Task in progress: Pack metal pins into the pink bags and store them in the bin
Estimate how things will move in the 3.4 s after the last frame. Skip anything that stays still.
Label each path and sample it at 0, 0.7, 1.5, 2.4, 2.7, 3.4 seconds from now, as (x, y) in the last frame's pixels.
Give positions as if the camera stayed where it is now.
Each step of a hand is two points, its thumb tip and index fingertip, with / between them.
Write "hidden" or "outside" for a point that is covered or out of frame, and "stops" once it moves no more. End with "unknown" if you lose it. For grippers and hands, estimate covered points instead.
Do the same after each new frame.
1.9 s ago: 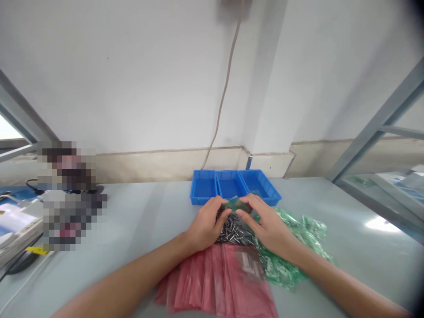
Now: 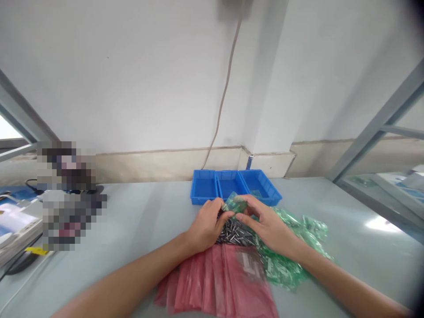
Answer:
small green plastic bag: (235, 204) (235, 204) (236, 204) (240, 212) stops
left hand: (230, 211)/(225, 215) (231, 212)/(224, 218) (234, 215)/(230, 215) (235, 219)/(234, 219) stops
right hand: (238, 213)/(234, 202) (239, 212)/(235, 199) (242, 207)/(239, 203) (242, 215)/(243, 219) stops

